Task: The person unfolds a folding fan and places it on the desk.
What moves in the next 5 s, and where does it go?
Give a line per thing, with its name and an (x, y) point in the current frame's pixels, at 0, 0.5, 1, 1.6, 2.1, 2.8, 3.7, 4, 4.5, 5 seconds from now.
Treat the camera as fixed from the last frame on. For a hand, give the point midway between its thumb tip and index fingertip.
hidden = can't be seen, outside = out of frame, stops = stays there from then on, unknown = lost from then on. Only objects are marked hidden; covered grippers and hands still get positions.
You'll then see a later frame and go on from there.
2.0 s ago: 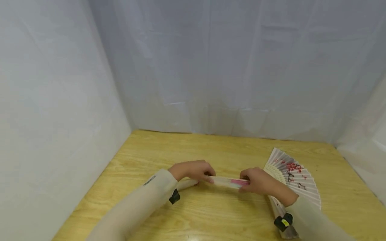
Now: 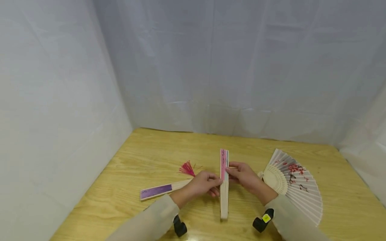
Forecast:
pink and pale blue folding fan: (224, 182) (223, 183) (221, 176) (221, 169) (220, 164) (219, 159) (219, 151) (218, 149) (214, 144) (212, 142)
left hand: (217, 180) (216, 179) (212, 174) (208, 170) (206, 168) (202, 163) (198, 158) (196, 156) (190, 152) (188, 151)
right hand: (219, 165) (218, 168) (220, 165) (225, 161) (228, 159) (233, 158) (243, 156) (240, 154) (237, 160) (237, 165)

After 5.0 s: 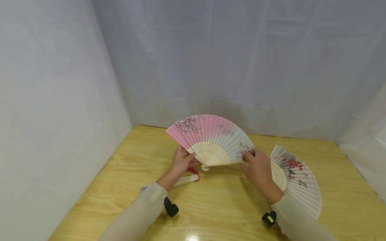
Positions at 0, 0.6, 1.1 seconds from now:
pink and pale blue folding fan: (212, 139) (214, 138) (223, 142)
left hand: (188, 148) (187, 144) (192, 141)
right hand: (236, 162) (233, 170) (228, 181)

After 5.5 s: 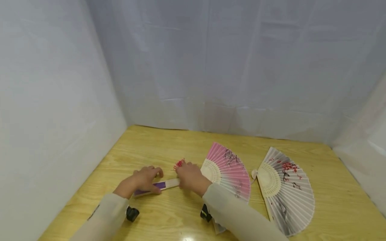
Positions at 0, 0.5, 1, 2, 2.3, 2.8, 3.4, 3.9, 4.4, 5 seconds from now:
purple folding fan with tassel: (165, 185) (163, 183) (161, 177) (169, 179) (176, 173) (181, 162) (185, 159) (187, 159) (190, 152) (194, 148)
left hand: (158, 183) (156, 184) (153, 178) (153, 172) (155, 158) (168, 147) (182, 152) (184, 155) (183, 153) (181, 151)
right hand: (178, 180) (177, 178) (176, 174) (184, 184) (187, 182) (187, 176) (187, 176) (188, 175) (190, 174) (196, 167)

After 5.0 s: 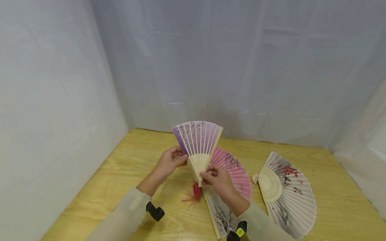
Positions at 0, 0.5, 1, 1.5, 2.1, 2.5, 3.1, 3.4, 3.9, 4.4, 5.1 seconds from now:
purple folding fan with tassel: (198, 150) (200, 145) (203, 139) (207, 135) (207, 135) (202, 140) (202, 135) (199, 136) (193, 136) (185, 138) (174, 142)
left hand: (182, 154) (181, 152) (181, 151) (183, 152) (182, 151) (177, 149) (175, 148) (171, 148) (164, 146) (156, 145) (145, 145)
right hand: (197, 170) (202, 166) (208, 160) (213, 157) (214, 156) (208, 159) (209, 162) (211, 163) (212, 168) (213, 172) (201, 183)

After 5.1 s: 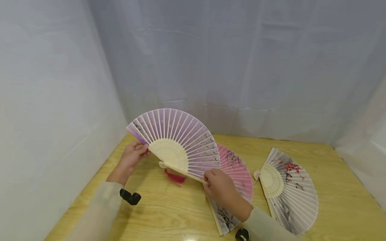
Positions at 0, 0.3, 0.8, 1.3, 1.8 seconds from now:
purple folding fan with tassel: (175, 140) (173, 146) (169, 156) (169, 168) (168, 176)
left hand: (146, 143) (143, 140) (142, 140) (146, 146) (147, 154)
right hand: (202, 180) (189, 191) (168, 202) (152, 218) (146, 223)

